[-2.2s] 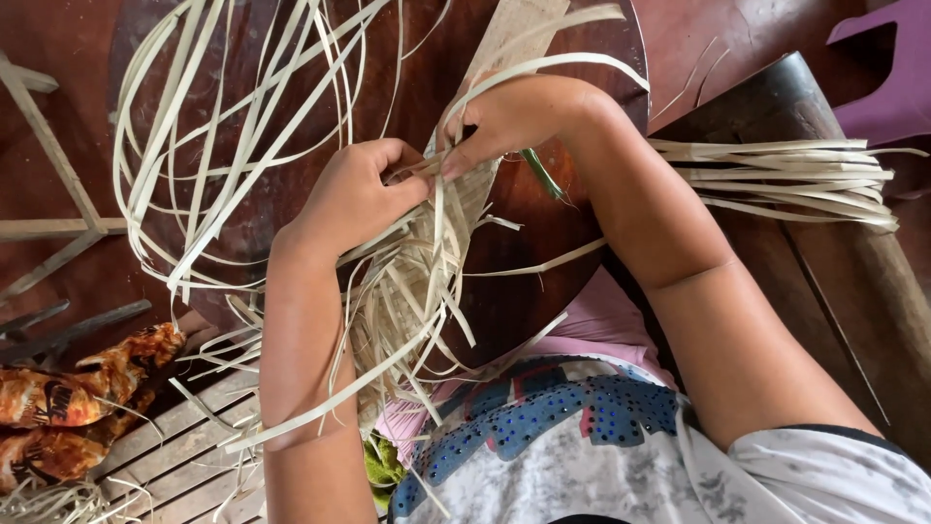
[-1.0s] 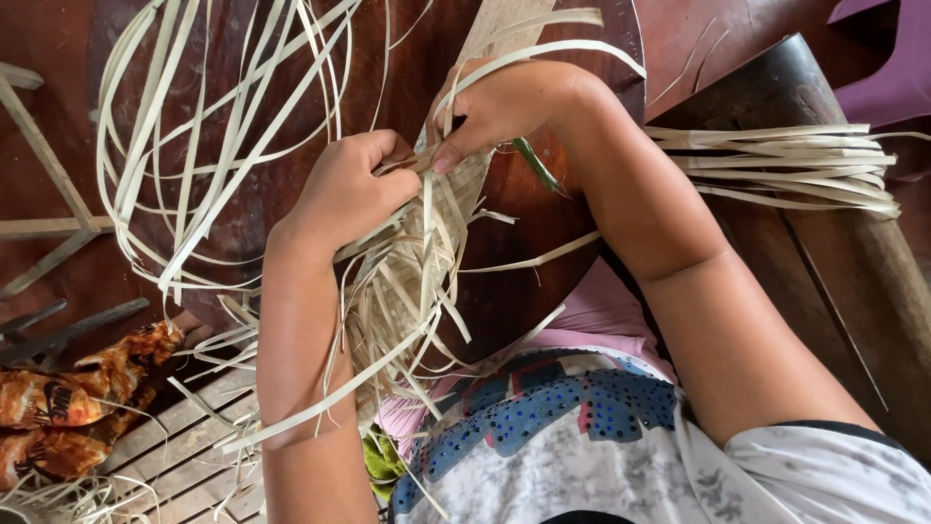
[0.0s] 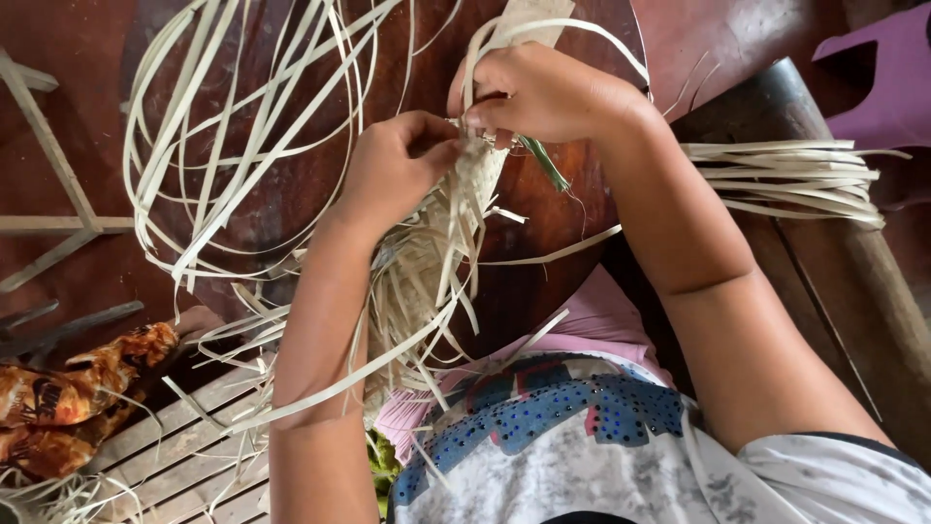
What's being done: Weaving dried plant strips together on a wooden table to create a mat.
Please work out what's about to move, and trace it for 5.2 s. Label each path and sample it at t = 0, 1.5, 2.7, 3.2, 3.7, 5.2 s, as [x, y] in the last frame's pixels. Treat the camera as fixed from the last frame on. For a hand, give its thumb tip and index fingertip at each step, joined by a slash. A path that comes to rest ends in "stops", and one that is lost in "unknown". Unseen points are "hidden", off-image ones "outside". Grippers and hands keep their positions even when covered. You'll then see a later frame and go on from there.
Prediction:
woven strip mat tied to wooden slats: [431, 240] [425, 264] [422, 269] stops
left hand: [468, 148]/[462, 147] [459, 148]/[475, 119] [453, 150]/[449, 129] [452, 146]/[444, 127] [455, 152]/[443, 121] [434, 165]/[424, 94]
right hand: [470, 121]/[478, 126] [425, 60]/[429, 74] [500, 132]/[494, 81] [523, 175]/[528, 161] [500, 76]/[474, 64] [445, 126]/[443, 120]

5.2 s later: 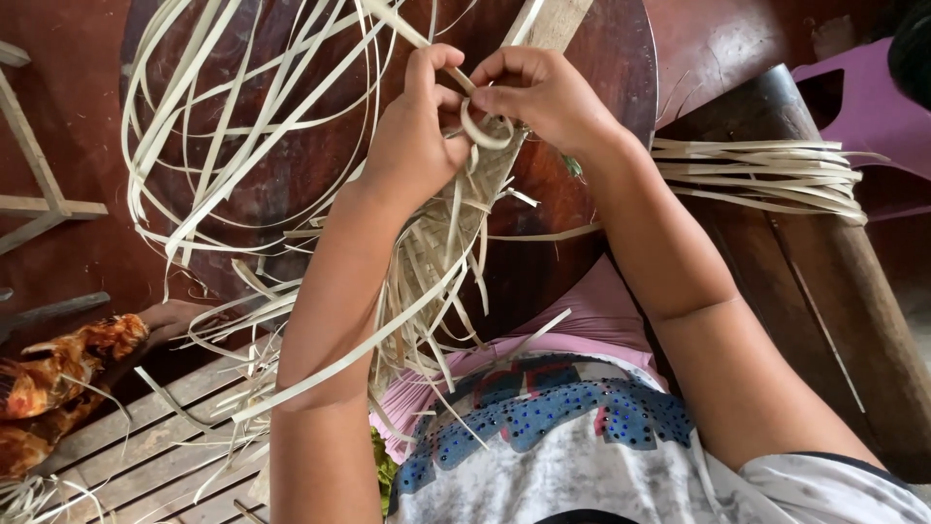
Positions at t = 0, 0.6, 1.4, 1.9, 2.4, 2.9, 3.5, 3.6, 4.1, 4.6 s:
left hand: [459, 137]/[457, 62] [463, 120]/[469, 92] [405, 227]/[443, 160] [212, 363]/[245, 34] [313, 23]/[275, 13] [458, 110]/[451, 106] [448, 150]/[457, 154] [458, 142]/[453, 134] [445, 149]/[455, 154] [439, 156]/[456, 156]
right hand: [472, 98]/[471, 92] [476, 74]/[484, 81] [482, 73]/[487, 75] [484, 73]/[489, 77] [479, 73]/[485, 75] [475, 82]/[486, 77] [476, 71]/[487, 65] [471, 88]/[476, 67] [467, 92]/[464, 66] [468, 108]/[472, 45]

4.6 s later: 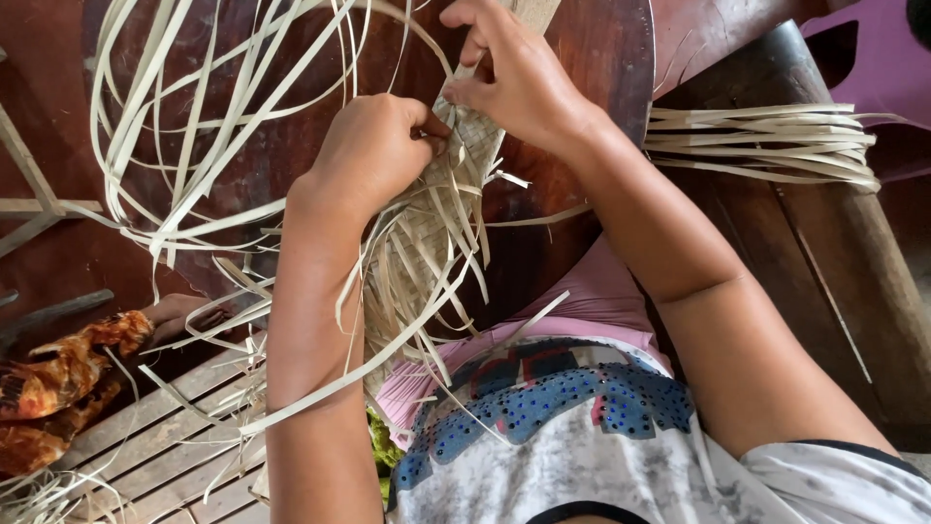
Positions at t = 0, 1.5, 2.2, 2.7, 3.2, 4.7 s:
woven strip mat tied to wooden slats: [419, 245] [413, 214] [422, 166] [414, 183] hidden hidden
left hand: [421, 146]/[441, 145] [401, 427]/[337, 351] [423, 422]/[404, 345] [346, 417]/[345, 297] [468, 495]/[469, 408] outside
right hand: [451, 92]/[450, 22] [477, 266]/[469, 216] [514, 168]/[492, 163] [421, 69]/[410, 39] unknown

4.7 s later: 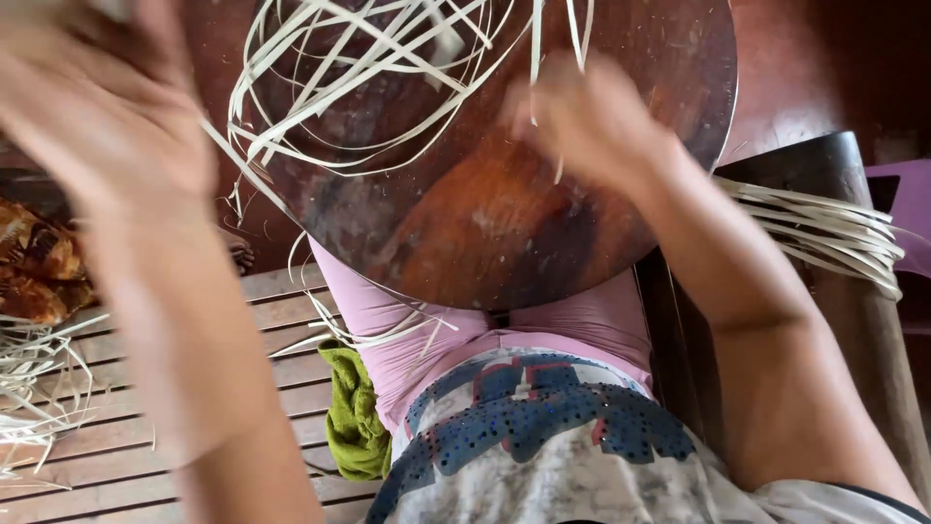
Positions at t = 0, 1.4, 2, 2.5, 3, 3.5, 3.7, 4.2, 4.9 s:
woven strip mat tied to wooden slats: hidden [482, 247] [505, 211] [499, 183] [497, 190] [505, 182] [498, 197] [509, 192] [511, 194]
left hand: outside [560, 325]/[570, 301] [529, 136]/[510, 77] [521, 79]/[481, 117] [512, 82]/[515, 76] [515, 74]/[524, 68] [530, 77]/[511, 76] [524, 97]/[520, 92] [513, 100]/[517, 107]
right hand: [534, 138]/[511, 133] [601, 217]/[610, 207] [586, 117]/[591, 91] [541, 152]/[537, 125] [558, 168]/[551, 149] [576, 91]/[571, 80] [533, 151]/[527, 148] [555, 101]/[547, 102] [538, 55]/[538, 54]

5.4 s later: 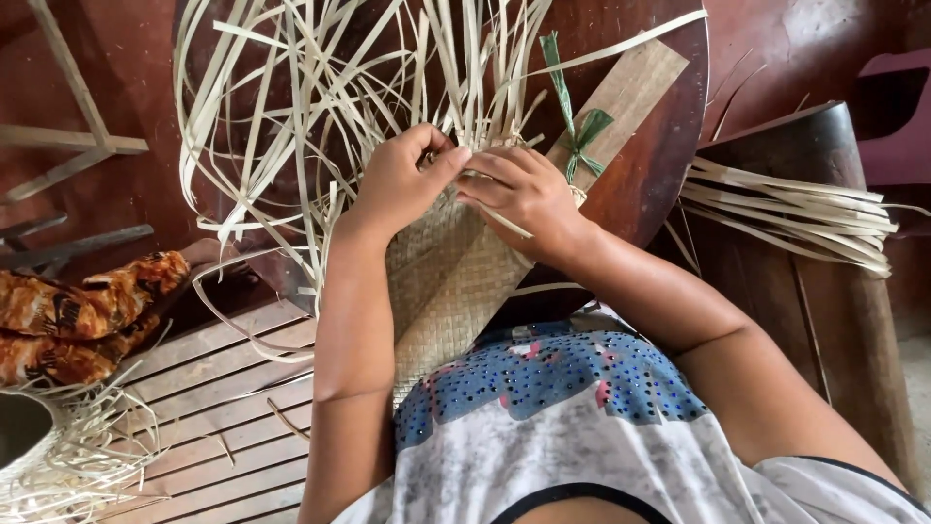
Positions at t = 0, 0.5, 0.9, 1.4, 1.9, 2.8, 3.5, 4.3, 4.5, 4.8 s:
woven strip mat tied to wooden slats: [458, 262] [467, 254] [469, 250] [468, 255] [464, 259] [470, 253] [468, 250] [477, 253] stops
left hand: [451, 152]/[453, 163] [464, 150]/[442, 186] [469, 154]/[466, 167] [471, 156]/[468, 160] [463, 155]/[464, 162] [479, 163]/[463, 152] [475, 154]/[468, 176] [488, 155]/[450, 168] [488, 156]/[459, 167] [495, 151]/[456, 159]
right hand: [461, 194]/[460, 188] [486, 101]/[492, 113] [459, 104]/[492, 113] [464, 106]/[509, 123] [479, 151]/[480, 147] [530, 112]/[532, 119] [495, 126]/[509, 128] [601, 341]/[567, 349] [830, 207]/[826, 173] [608, 202]/[628, 188]

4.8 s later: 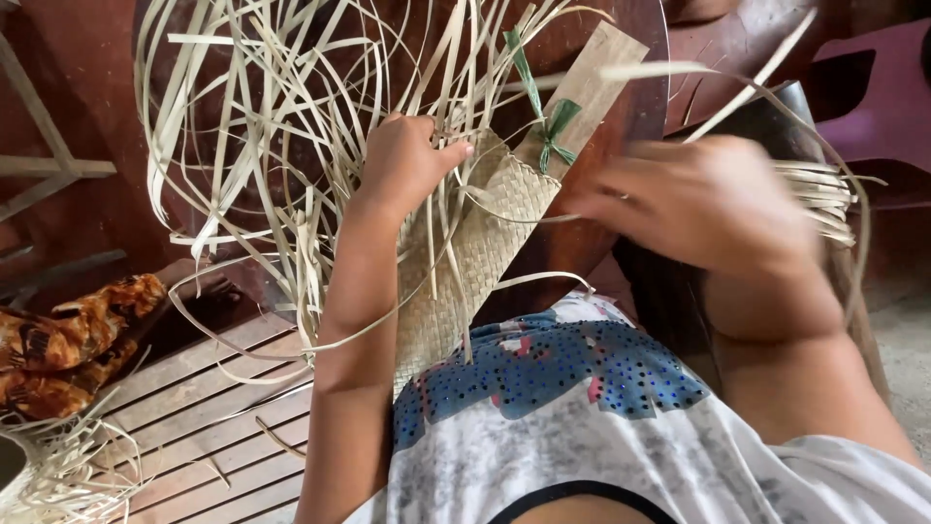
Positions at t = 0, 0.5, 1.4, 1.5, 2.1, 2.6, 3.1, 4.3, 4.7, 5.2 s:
left hand: [473, 150]/[434, 160] [468, 155]/[428, 140] [470, 152]/[462, 157] [472, 151]/[464, 154] [475, 154]/[463, 154] [475, 153]/[465, 158] [475, 154]/[465, 152] [476, 150]/[457, 142] [477, 154]/[456, 159] [478, 153]/[457, 160]
right hand: [586, 192]/[605, 177] [492, 54]/[535, 89] [479, 124]/[490, 128] [485, 106]/[496, 113] [498, 128]/[497, 115] [502, 116]/[505, 128] [478, 125]/[501, 123] [499, 114]/[508, 118] [498, 123]/[501, 126] [502, 119]/[495, 115]

